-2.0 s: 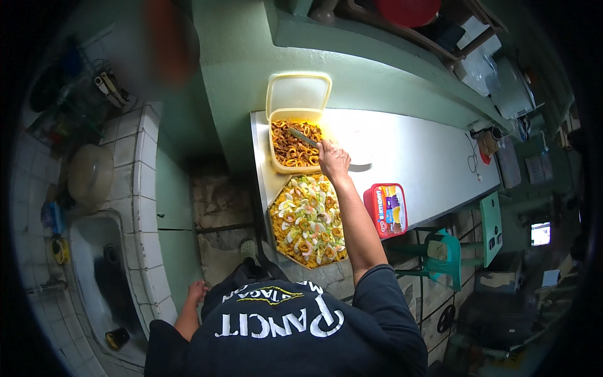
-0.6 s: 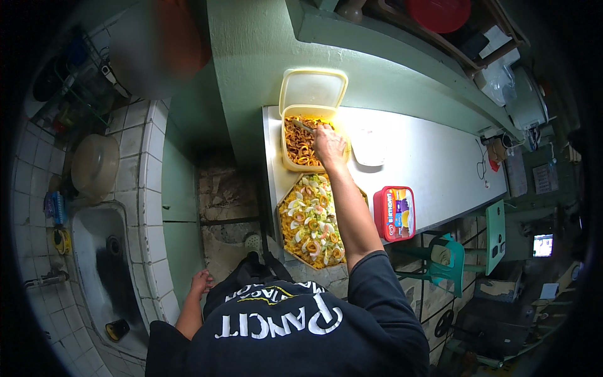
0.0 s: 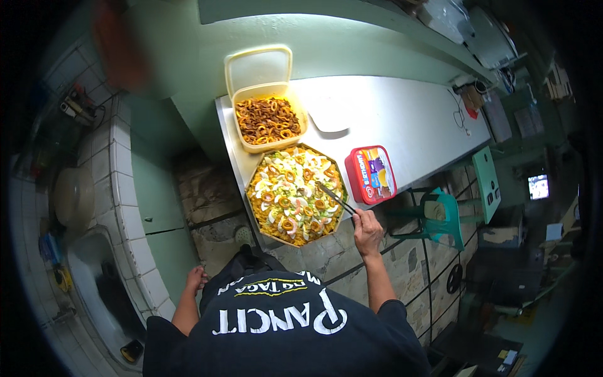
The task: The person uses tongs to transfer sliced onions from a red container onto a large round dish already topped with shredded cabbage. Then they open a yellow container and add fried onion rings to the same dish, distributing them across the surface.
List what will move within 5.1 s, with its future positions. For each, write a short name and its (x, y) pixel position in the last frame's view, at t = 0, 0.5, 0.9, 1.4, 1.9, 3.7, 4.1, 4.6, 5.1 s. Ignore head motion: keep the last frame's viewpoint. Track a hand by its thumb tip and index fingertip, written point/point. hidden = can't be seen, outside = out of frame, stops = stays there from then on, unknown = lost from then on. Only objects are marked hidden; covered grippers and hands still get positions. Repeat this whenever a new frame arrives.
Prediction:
metal tongs: (337, 199) (335, 202) (315, 134) (306, 120) (296, 121) (302, 190) (301, 133) (279, 119) (269, 123)
right hand: (355, 213)/(356, 208) (353, 216)/(355, 212) (330, 146)/(333, 145) (317, 124)/(322, 128) (309, 125)/(312, 123) (323, 196)/(326, 199) (320, 143)/(321, 145) (290, 125)/(294, 124) (282, 123)/(290, 127)

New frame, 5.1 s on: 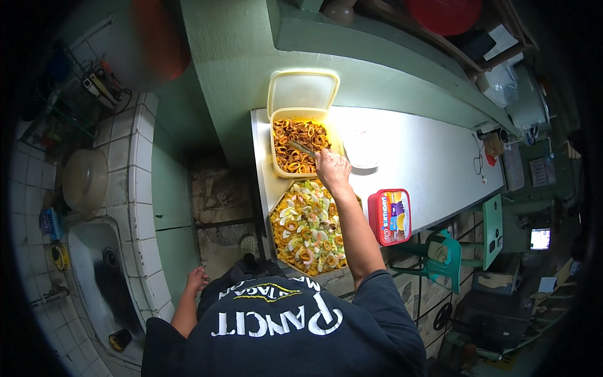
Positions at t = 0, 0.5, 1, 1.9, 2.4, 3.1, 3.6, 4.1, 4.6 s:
metal tongs: (304, 150) (305, 133) (328, 140) (316, 257) (328, 265) (338, 264) (357, 235) (340, 151) (329, 139)
left hand: (203, 269)/(204, 267) (202, 273)/(203, 270) (202, 274)/(204, 273) (210, 273)/(210, 270) (207, 281)/(207, 278) (209, 276)/(210, 273) (205, 266)/(206, 262) (204, 261)/(204, 259) (201, 263)/(202, 261)
right hand: (318, 153)/(324, 158) (319, 136)/(324, 139) (348, 152)/(348, 154) (334, 274)/(337, 268) (344, 279)/(346, 273) (357, 279)/(357, 275) (373, 254)/(375, 249) (348, 161)/(351, 161) (342, 148)/(344, 151)

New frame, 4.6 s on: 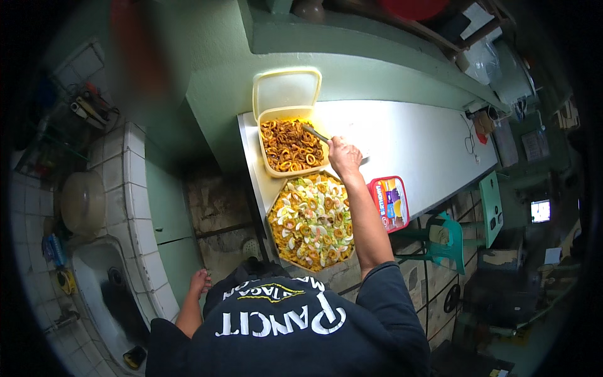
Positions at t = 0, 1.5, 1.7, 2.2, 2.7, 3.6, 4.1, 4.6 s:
metal tongs: (318, 135) (378, 245) (371, 238) (365, 221) (381, 232) (396, 214) (401, 201) (386, 168)
translucent yellow container lid: (286, 90) (286, 90) (286, 90) (295, 85) (295, 89) (297, 134) stops
left hand: (206, 271)/(206, 270) (274, 88)/(276, 68) (278, 83)/(277, 63) (281, 91)/(277, 69) (282, 80)/(280, 73) (292, 169)/(297, 163) (281, 176)/(282, 168) (335, 154)/(342, 137)
right hand: (330, 143)/(333, 145) (389, 264)/(387, 262) (381, 256)/(380, 255) (375, 235)/(373, 237) (391, 250)/(389, 249) (410, 232)/(406, 230) (416, 217)/(411, 215) (402, 177)/(400, 175)

